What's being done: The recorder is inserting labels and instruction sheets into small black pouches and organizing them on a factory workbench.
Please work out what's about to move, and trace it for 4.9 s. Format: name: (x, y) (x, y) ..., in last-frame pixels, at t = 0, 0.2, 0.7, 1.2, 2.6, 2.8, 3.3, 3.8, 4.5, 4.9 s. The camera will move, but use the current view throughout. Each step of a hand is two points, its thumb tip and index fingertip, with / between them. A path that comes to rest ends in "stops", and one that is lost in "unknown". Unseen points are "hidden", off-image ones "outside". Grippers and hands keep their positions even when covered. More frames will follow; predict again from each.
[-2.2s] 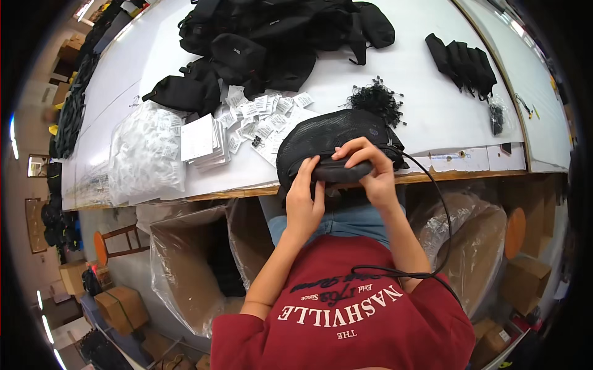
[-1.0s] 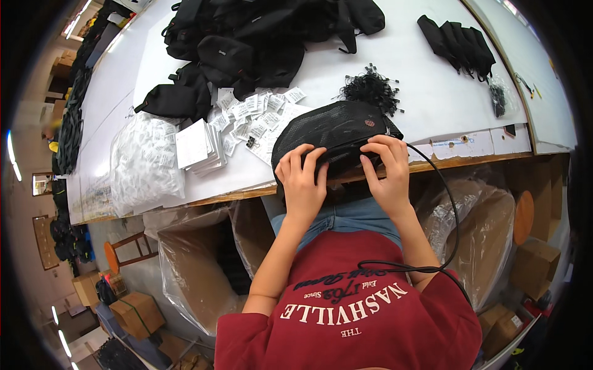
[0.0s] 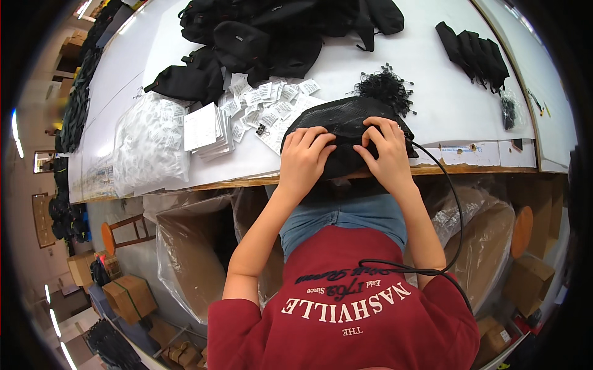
black mesh cap with cable: (345, 129) (343, 129) (342, 128) (335, 134) (344, 129) (339, 129) (338, 129) (338, 128) (336, 134) (413, 102)
small black binder clip: (261, 129) (261, 129) (261, 129) (261, 130) (362, 154) (354, 146) (350, 140) (346, 142) (346, 137) (446, 114)
left hand: (331, 146)/(330, 140) (332, 144)/(331, 138) (327, 148)/(323, 143) (265, 135)/(257, 132) (331, 158)/(323, 155) (335, 151)/(328, 148) (337, 144)/(336, 140) (337, 146)/(336, 142) (308, 155)/(302, 146) (267, 171)/(266, 163)
right hand: (360, 148)/(369, 143) (358, 147)/(360, 135) (353, 138)/(355, 133) (347, 143)/(345, 133) (369, 159)/(376, 147) (361, 151)/(370, 142) (357, 145)/(365, 138) (355, 144)/(361, 139) (357, 137)/(359, 132) (455, 110)/(453, 97)

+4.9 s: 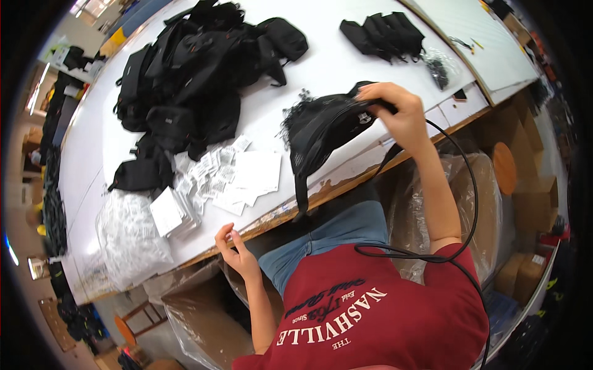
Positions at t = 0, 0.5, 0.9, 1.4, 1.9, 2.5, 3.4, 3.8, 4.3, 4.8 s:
black mesh cap with cable: (332, 120) (428, 99) (428, 104) (423, 106) stops
black card hang tag: hidden hidden hidden hidden hidden hidden (261, 163) (247, 159) (274, 200) (278, 199)
thin black tag string: hidden hidden hidden hidden hidden hidden (271, 51) (268, 97) (277, 178) (279, 181)
left hand: (233, 232)/(231, 226) (261, 218)/(263, 216) (274, 218)/(276, 215) (287, 215)/(287, 212) (293, 208)/(295, 206) (275, 190)/(268, 184) (256, 176)/(260, 162) (249, 165)/(242, 156) (275, 193)/(265, 174) (277, 197)/(271, 183)
right hand: (375, 107)/(366, 97) (456, 94)/(455, 86) (444, 126)/(452, 115) (226, 195)/(224, 190) (306, 149)/(304, 145) (294, 132)/(293, 128) (258, 56)/(262, 55) (268, 90)/(267, 93) (280, 184)/(280, 180) (279, 186)/(278, 184)

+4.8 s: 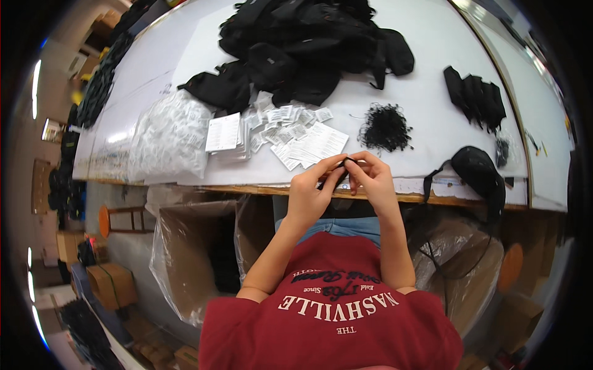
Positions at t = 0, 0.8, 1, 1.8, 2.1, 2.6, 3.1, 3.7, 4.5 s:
black zippered pouch: (271, 63) (271, 63) (271, 63) (272, 64) (283, 73) (320, 92) (329, 84) (331, 71) (327, 78)
black card hang tag: (339, 173) (312, 194) (319, 184) (351, 143) (349, 141) (354, 136) (349, 123) (364, 126) (361, 135)
thin black tag string: (347, 159) (303, 164) (315, 158) (357, 127) (353, 126) (345, 125) (348, 115) (358, 112) (353, 119)
left hand: (340, 170)/(343, 156) (291, 164)/(289, 164) (302, 157)/(303, 153) (292, 93)/(287, 99) (306, 96)/(304, 98) (334, 124)/(337, 121) (326, 112)/(325, 111) (353, 119)/(350, 118) (352, 125)/(348, 123)
right hand: (346, 163)/(345, 161) (317, 160)/(317, 167) (330, 160)/(330, 162) (358, 134)/(359, 134) (352, 131)/(352, 132) (347, 128)/(350, 127) (360, 121)/(365, 118) (368, 106)/(367, 112) (359, 114)/(359, 118)

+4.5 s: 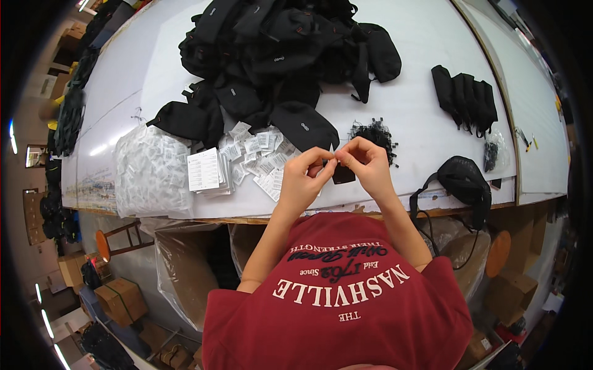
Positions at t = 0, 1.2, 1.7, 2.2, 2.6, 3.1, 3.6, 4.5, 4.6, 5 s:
black zippered pouch: (305, 127) (316, 152) (314, 151) (322, 189) (302, 221) (306, 206) (310, 209) (321, 190) (323, 188) (335, 199)
black card hang tag: (344, 173) hidden hidden hidden (358, 208) (372, 173) (387, 161) (363, 122) (363, 125) hidden
left hand: (334, 163)/(330, 161) (313, 168)/(315, 156) (306, 168)/(316, 156) (305, 202)/(306, 194) (285, 241)/(289, 228) (290, 225)/(288, 215) (292, 224)/(289, 220) (301, 208)/(296, 199) (303, 205)/(300, 196) (324, 206)/(326, 195)
right hand: (341, 151)/(342, 153) (351, 157)/(356, 151) (344, 166)/(348, 160) (346, 186)/(333, 170) (354, 216)/(353, 209) (371, 176)/(362, 152) (409, 167)/(385, 141) (369, 116)/(369, 127) (365, 119)/(373, 135) (335, 191)/(343, 187)

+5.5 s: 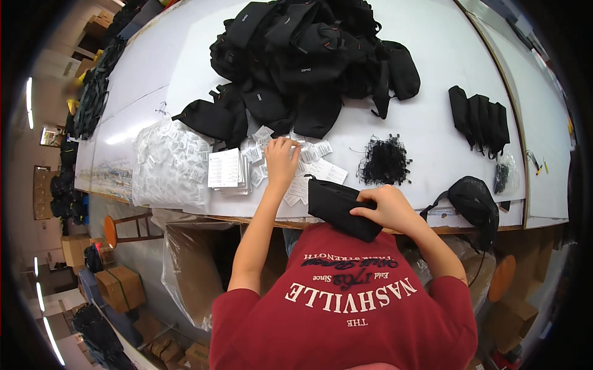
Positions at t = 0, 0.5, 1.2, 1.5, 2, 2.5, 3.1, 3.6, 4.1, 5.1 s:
black zippered pouch: (341, 209) (333, 157) (347, 175) (346, 180) (319, 156) (331, 152) (341, 183) (355, 168) (438, 130) (433, 139)
left hand: (301, 148)/(297, 145) (302, 150)/(282, 127) (344, 167)/(345, 151) (346, 170)/(350, 160) (310, 138)/(325, 139) (302, 142)/(316, 137) (306, 178)/(303, 169) (344, 175)/(347, 166) (281, 176)/(277, 172) (329, 191)/(316, 167)
right hand: (355, 212)/(365, 206) (356, 179)/(363, 172) (380, 149)/(384, 149) (378, 140)/(383, 134) (346, 197)/(349, 191) (353, 186)/(339, 165) (388, 188)/(383, 175) (383, 181)/(381, 170) (436, 159)/(436, 146) (405, 134)/(409, 133)

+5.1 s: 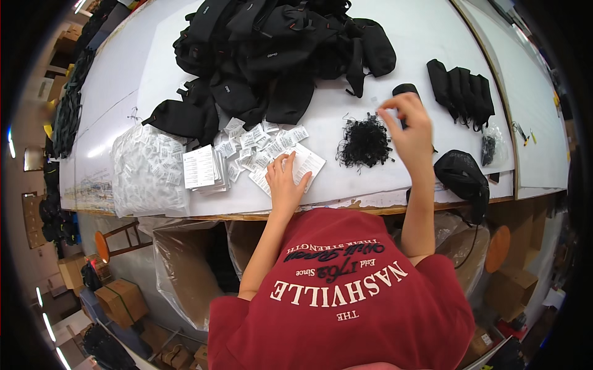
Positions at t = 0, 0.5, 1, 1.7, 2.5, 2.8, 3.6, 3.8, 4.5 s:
black card hang tag: hidden (303, 163) (320, 184) (333, 218) (318, 179) (327, 180) (341, 175) (348, 181) (347, 189)
thin black tag string: (378, 115) (408, 144) (384, 152) (368, 158) (338, 163) (342, 166) (359, 159) (365, 167) (361, 170)
black zippered pouch: hidden hidden hidden hidden (294, 20) (294, 20) (294, 20) (308, 22) (323, 42)
left hand: (311, 178)/(295, 154) (304, 167)/(302, 162) (318, 191)/(322, 187) (333, 222)/(338, 213) (330, 172)/(330, 162) (328, 174)/(333, 170) (320, 76)/(317, 69) (311, 34)/(308, 20) (309, 28)/(312, 30)
right hand: (385, 113)/(390, 112) (415, 125)/(414, 127) (386, 149)/(388, 149) (370, 155)/(373, 157) (339, 169)/(347, 169) (343, 170)/(347, 165) (365, 157)/(362, 164) (370, 164)/(366, 170) (363, 168)/(361, 173)

